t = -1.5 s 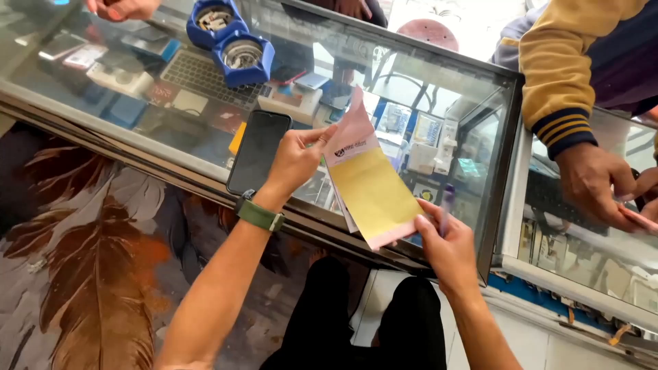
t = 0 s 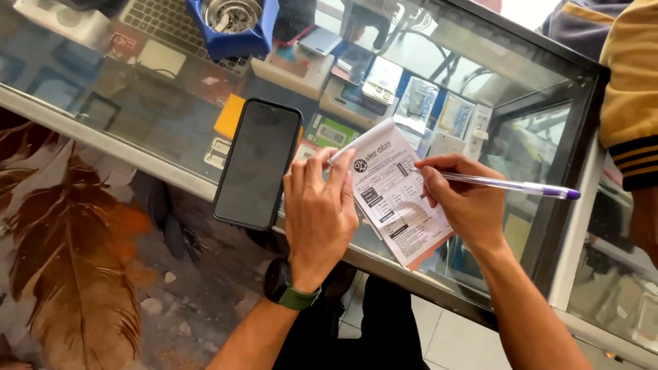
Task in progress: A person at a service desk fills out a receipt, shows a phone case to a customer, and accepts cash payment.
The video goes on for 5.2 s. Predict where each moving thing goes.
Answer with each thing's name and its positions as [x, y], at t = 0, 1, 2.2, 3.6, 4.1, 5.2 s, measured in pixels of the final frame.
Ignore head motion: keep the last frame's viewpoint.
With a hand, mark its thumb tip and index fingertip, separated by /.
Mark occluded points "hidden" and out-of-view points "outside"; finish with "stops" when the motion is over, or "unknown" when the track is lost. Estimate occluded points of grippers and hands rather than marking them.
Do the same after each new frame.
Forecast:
purple ballpoint pen: [499, 184] [455, 177] [458, 180] [462, 176] [464, 175] [421, 177]
phone in black case with pink bows: [258, 164] [258, 164] [258, 164] [258, 164] [268, 152] [336, 165]
left hand: [348, 172]/[353, 150] [363, 177]/[357, 151] [360, 174]/[355, 150] [355, 175]/[353, 150] [275, 170]/[258, 131] [357, 181]/[370, 145]
right hand: [424, 171]/[420, 161] [393, 175]/[392, 171] [394, 173]/[395, 169] [398, 171]/[400, 166] [404, 172]/[402, 165] [406, 177]/[408, 169]

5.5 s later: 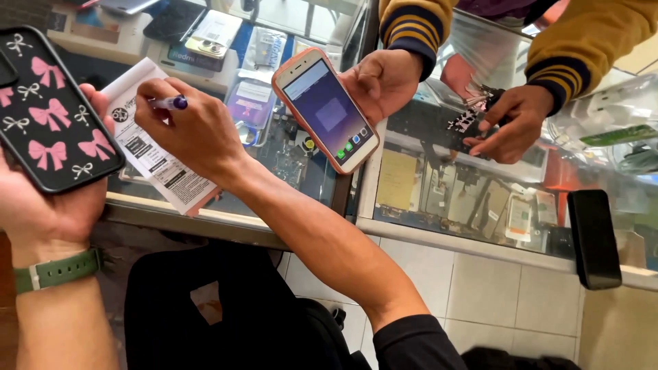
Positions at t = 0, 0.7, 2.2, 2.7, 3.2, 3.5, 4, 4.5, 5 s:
purple ballpoint pen: [164, 103] [176, 99] [218, 90] [212, 97] [224, 100] [224, 91] [240, 90] [233, 92] [223, 91]
phone in black case with pink bows: [45, 111] [36, 112] outside outside [7, 88] [11, 87] [12, 90] [0, 87] outside
left hand: [1, 113]/[48, 76] outside/[45, 71] outside/[15, 49] outside/[14, 49] outside/[21, 53] outside/[24, 49] outside/[9, 48] outside/[6, 44] outside/[6, 45]
right hand: [144, 101]/[145, 101] [152, 100]/[153, 100] [166, 100]/[160, 93] [161, 100]/[156, 95] [172, 105]/[170, 96] [170, 99]/[168, 90] [187, 104]/[185, 93] [180, 98]/[175, 91] [173, 96]/[168, 92]

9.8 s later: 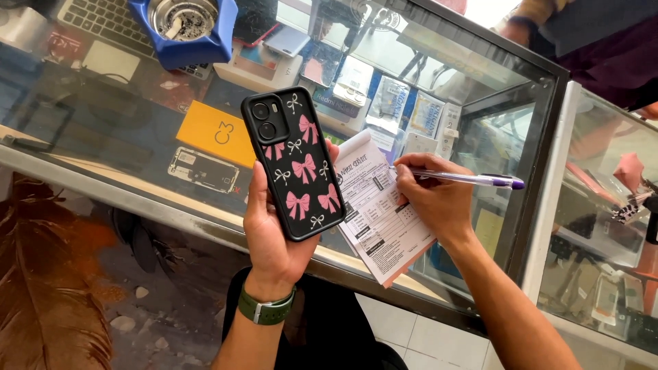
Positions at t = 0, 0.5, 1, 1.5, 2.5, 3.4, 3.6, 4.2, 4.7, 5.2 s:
purple ballpoint pen: [459, 177] [445, 246] [430, 236] [440, 237] [429, 201] [405, 210] [406, 210] [409, 209] stops
phone in black case with pink bows: [293, 163] [297, 160] [295, 164] [297, 164] [270, 158] stops
left hand: [257, 165]/[301, 129] [262, 163]/[302, 128] [260, 166]/[301, 131] [261, 166]/[304, 130] [229, 171]/[275, 127] [235, 172]/[278, 131] stops
right hand: [402, 169]/[396, 166] [400, 211]/[405, 200] [398, 204]/[401, 191] [409, 199]/[413, 187] [360, 195]/[352, 193] [349, 197]/[345, 193] [351, 198]/[345, 195] [355, 194]/[349, 193] [354, 194]/[349, 190] [358, 193]/[352, 187]

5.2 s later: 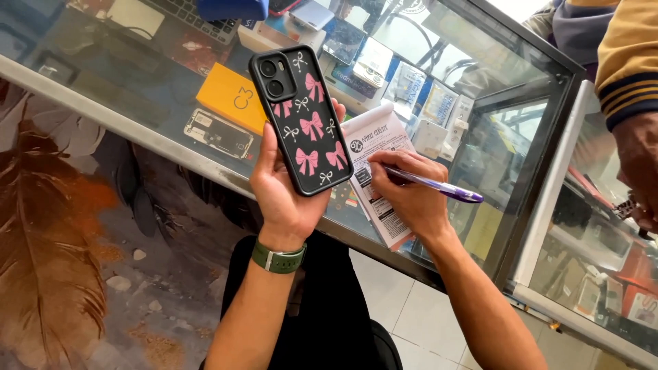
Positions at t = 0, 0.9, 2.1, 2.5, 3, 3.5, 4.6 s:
purple ballpoint pen: [427, 181] [481, 147] [481, 169] [478, 159] [473, 156] [485, 159] [477, 154]
phone in black case with pink bows: [301, 120] [315, 127] [323, 123] [334, 136] [333, 134] [326, 124] [323, 130]
left hand: [267, 125]/[307, 91] [277, 124]/[320, 94] [287, 113]/[343, 95] [303, 122]/[352, 102] [300, 119]/[345, 105] [293, 111]/[339, 99] [290, 114]/[331, 98]
right hand: [376, 165]/[370, 159] [444, 124]/[433, 122] [442, 138]/[433, 135] [441, 135]/[430, 130] [438, 138]/[428, 130] [443, 130]/[432, 125] [440, 129]/[430, 129]

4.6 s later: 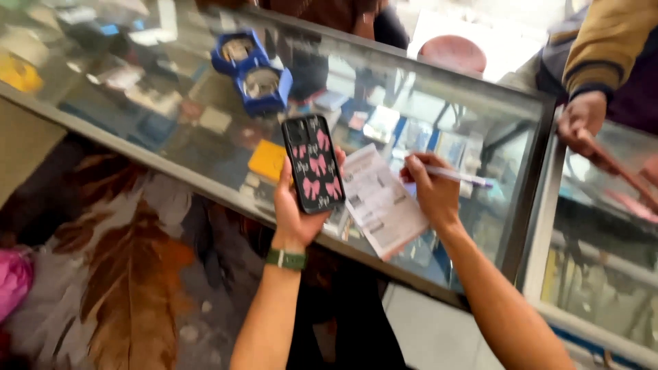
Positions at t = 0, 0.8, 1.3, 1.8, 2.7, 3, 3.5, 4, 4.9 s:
purple ballpoint pen: [448, 173] [483, 164] [478, 210] [473, 218] [471, 215] [470, 213] [471, 213] [474, 221] [475, 218]
phone in black case with pink bows: [313, 163] [306, 158] [313, 177] [370, 221] [370, 219] [368, 219] [369, 219] [367, 222] [321, 207]
left hand: [287, 154]/[318, 142] [282, 150]/[313, 138] [287, 176]/[321, 160] [345, 215]/[370, 197] [344, 213]/[368, 196] [345, 212]/[367, 195] [343, 212]/[367, 195] [342, 213]/[369, 198] [292, 204]/[321, 184]
right hand: [411, 157]/[406, 158] [440, 143]/[435, 142] [428, 212]/[425, 205] [423, 214]/[421, 211] [423, 214]/[421, 214] [425, 212]/[423, 211] [424, 209]/[421, 207] [424, 220]/[420, 216] [425, 220]/[423, 217]

